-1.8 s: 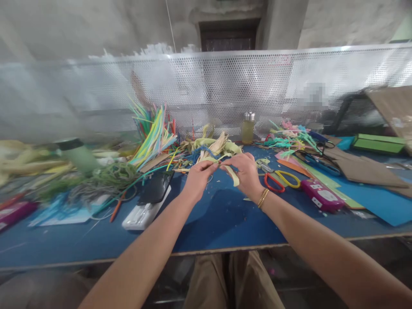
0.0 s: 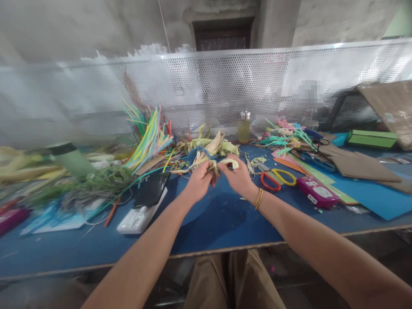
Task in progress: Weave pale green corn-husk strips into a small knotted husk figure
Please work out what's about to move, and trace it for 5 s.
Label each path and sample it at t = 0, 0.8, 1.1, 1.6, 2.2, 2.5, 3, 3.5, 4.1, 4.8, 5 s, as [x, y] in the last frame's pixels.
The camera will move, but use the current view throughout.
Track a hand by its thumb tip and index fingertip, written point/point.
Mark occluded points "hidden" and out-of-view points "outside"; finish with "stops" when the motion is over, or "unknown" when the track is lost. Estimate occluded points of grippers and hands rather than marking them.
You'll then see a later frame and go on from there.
pale green woven corn-husk strips: [216, 167] [206, 169] [204, 172] [210, 173] [217, 165] [217, 168] [222, 162] [217, 162] [216, 164] [213, 164] [212, 166]
left hand: [216, 173]/[218, 175] [205, 159]/[202, 164] [207, 160]/[201, 168] [214, 166]/[210, 171] [218, 168]/[211, 180] [217, 172]/[210, 181] [202, 158]/[199, 155] [215, 164]/[217, 171] [217, 166]/[215, 171] [213, 165]/[207, 169] [211, 165]/[206, 169]
right hand: [219, 164]/[225, 168] [215, 173]/[214, 173] [215, 179]/[204, 176] [218, 170]/[211, 171] [219, 165]/[221, 167] [217, 170]/[216, 167] [221, 160]/[227, 167] [220, 161]/[224, 167] [217, 165]/[223, 167] [222, 164]/[217, 163] [218, 169]/[213, 168]

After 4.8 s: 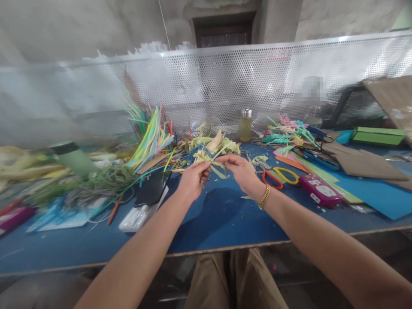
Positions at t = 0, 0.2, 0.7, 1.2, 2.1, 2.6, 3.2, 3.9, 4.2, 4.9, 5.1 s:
left hand: [213, 163]/[208, 168] [212, 163]/[207, 168] [217, 167]/[213, 170] [217, 164]/[215, 168] [216, 163]/[214, 169] [218, 165]/[215, 171] [219, 166]/[216, 168] [218, 166]/[215, 166] [218, 166]/[214, 168] stops
right hand: [223, 163]/[217, 161] [219, 168]/[213, 167] [217, 166]/[220, 170] [222, 167]/[224, 171] [219, 165]/[221, 168] [221, 169]/[223, 170] [221, 166]/[224, 169] [220, 165]/[223, 169] stops

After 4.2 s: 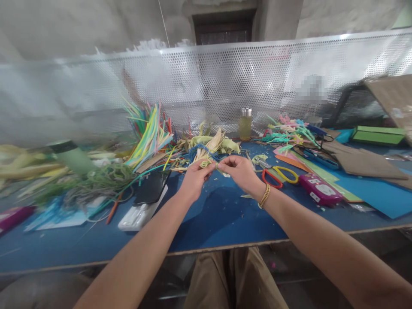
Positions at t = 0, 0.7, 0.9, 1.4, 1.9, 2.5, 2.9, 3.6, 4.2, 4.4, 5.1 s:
pale green woven corn-husk strips: [216, 165] [215, 166] [215, 166] [216, 168] [221, 173] [224, 176] [216, 173] [214, 173] [215, 169] [216, 169] [219, 173]
left hand: [217, 165]/[214, 167] [217, 166]/[216, 168] [216, 167]/[215, 169] [213, 164]/[212, 164] [223, 167]/[217, 177] [225, 175]/[226, 180] [218, 167]/[214, 171] [220, 172]/[211, 171] [214, 164]/[213, 163] [217, 169]/[214, 166] [207, 157]/[216, 171]
right hand: [217, 166]/[221, 169] [216, 166]/[222, 166] [217, 167]/[220, 167] [220, 167]/[223, 170] [220, 165]/[221, 168] [225, 156]/[229, 162] [216, 174]/[224, 182] [221, 171]/[224, 174] [221, 172]/[226, 175] [221, 175]/[225, 177] [223, 171]/[222, 172]

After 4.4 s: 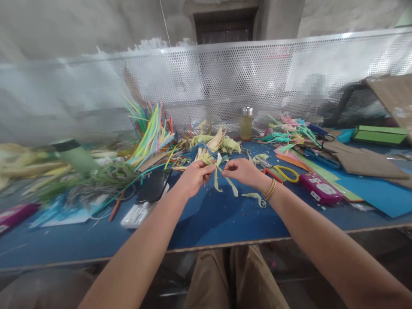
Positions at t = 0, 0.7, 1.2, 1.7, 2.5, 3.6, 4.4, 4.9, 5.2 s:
left hand: [218, 168]/[215, 165] [209, 156]/[217, 170] [223, 171]/[216, 171] [224, 171]/[219, 173] [223, 168]/[219, 170] [224, 174]/[216, 178] [218, 163]/[215, 170] [221, 170]/[214, 172] [219, 171]/[214, 172]
right hand: [222, 173]/[226, 176] [224, 170]/[223, 171] [221, 168]/[225, 170] [219, 164]/[227, 169] [224, 157]/[226, 168] [227, 161]/[229, 165] [221, 172]/[226, 179] [225, 170]/[225, 175] [226, 169]/[226, 175]

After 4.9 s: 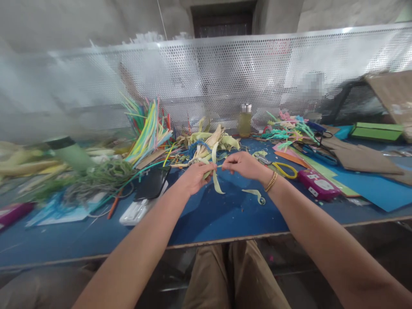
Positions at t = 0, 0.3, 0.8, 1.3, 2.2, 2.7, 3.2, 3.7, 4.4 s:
right hand: [224, 166]/[224, 172] [225, 166]/[225, 172] [225, 166]/[225, 172] [221, 169]/[223, 172] [218, 159]/[220, 163] [219, 157]/[223, 162] [222, 155]/[225, 160] [223, 153]/[226, 155] [222, 163]/[222, 167]

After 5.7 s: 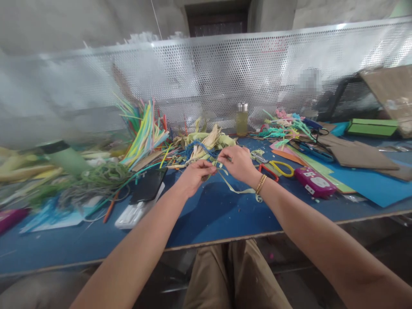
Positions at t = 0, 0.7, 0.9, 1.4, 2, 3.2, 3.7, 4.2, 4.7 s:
pale green woven corn-husk strips: [218, 167] [216, 166] [217, 166] [212, 158] [211, 159] [213, 160] [212, 159] [213, 163] [213, 166]
left hand: [219, 169]/[212, 170] [218, 167]/[218, 167] [219, 170]/[217, 166] [214, 164]/[213, 160] [213, 163]/[211, 160] [214, 162]/[216, 160] [216, 166]/[209, 163] [215, 161]/[212, 165] [218, 166]/[213, 167]
right hand: [220, 158]/[221, 162] [222, 157]/[221, 161] [221, 158]/[221, 162] [234, 137]/[230, 145] [217, 160]/[223, 165] [225, 147]/[223, 147] [224, 150]/[220, 152] [218, 163]/[217, 166] [218, 164]/[219, 166]

